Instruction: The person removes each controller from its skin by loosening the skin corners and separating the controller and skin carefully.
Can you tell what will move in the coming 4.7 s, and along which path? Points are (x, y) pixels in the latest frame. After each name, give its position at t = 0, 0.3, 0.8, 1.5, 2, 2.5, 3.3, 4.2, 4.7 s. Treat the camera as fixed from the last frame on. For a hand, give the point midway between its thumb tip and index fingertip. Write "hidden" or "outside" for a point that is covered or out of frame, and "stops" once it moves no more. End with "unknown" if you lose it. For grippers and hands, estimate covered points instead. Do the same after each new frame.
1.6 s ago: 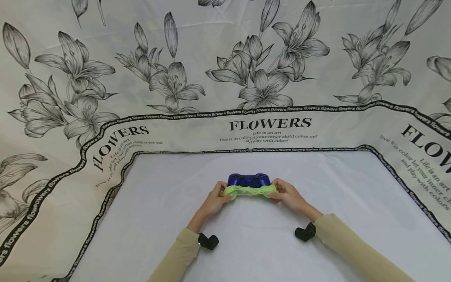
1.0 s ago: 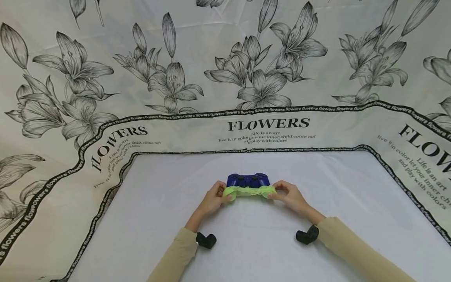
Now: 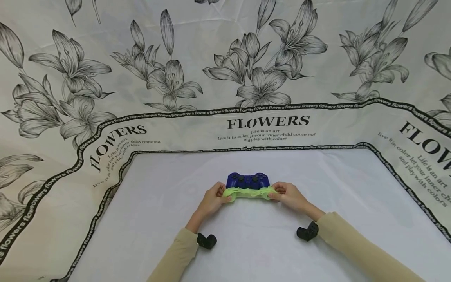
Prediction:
lime green silicone controller skin: (249, 193) (250, 194) (251, 195) (249, 197) (249, 197) (250, 198) (253, 198) (251, 199) (252, 202)
right hand: (276, 193) (276, 194) (277, 195) (273, 198) (277, 200) (276, 201) (277, 197) (273, 197) (273, 203)

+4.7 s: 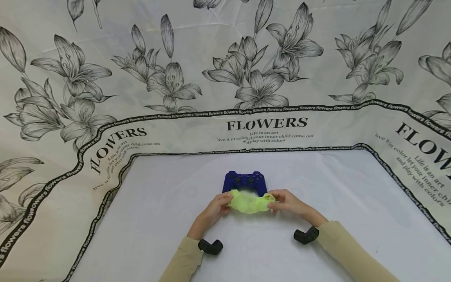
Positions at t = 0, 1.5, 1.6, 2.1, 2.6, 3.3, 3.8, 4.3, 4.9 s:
left hand: (242, 197) (244, 196) (244, 196) (243, 201) (245, 200) (247, 203) (251, 208) (250, 198) (248, 207)
right hand: (272, 204) (269, 197) (269, 197) (270, 198) (272, 202) (272, 202) (269, 191) (270, 189) (268, 193)

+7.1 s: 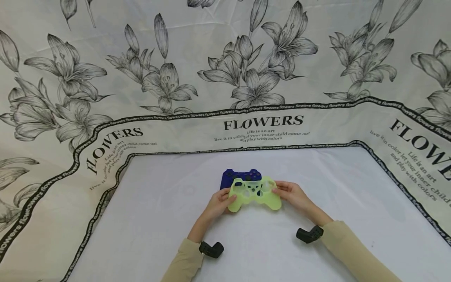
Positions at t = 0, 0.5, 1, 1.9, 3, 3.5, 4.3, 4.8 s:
lime green silicone controller skin: (254, 193) (255, 194) (260, 191) (269, 190) (291, 182) stops
left hand: (243, 192) (244, 192) (249, 189) (258, 191) (276, 183) stops
right hand: (278, 186) (280, 186) (282, 185) (291, 180) (317, 175) stops

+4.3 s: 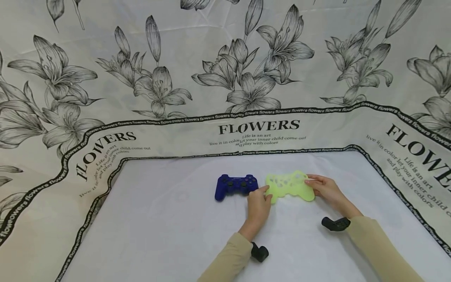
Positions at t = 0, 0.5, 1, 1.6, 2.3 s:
left hand: (277, 189) (275, 188) (264, 188) (231, 186) (225, 189)
right hand: (311, 177) (311, 177) (310, 176) (285, 173) (264, 179)

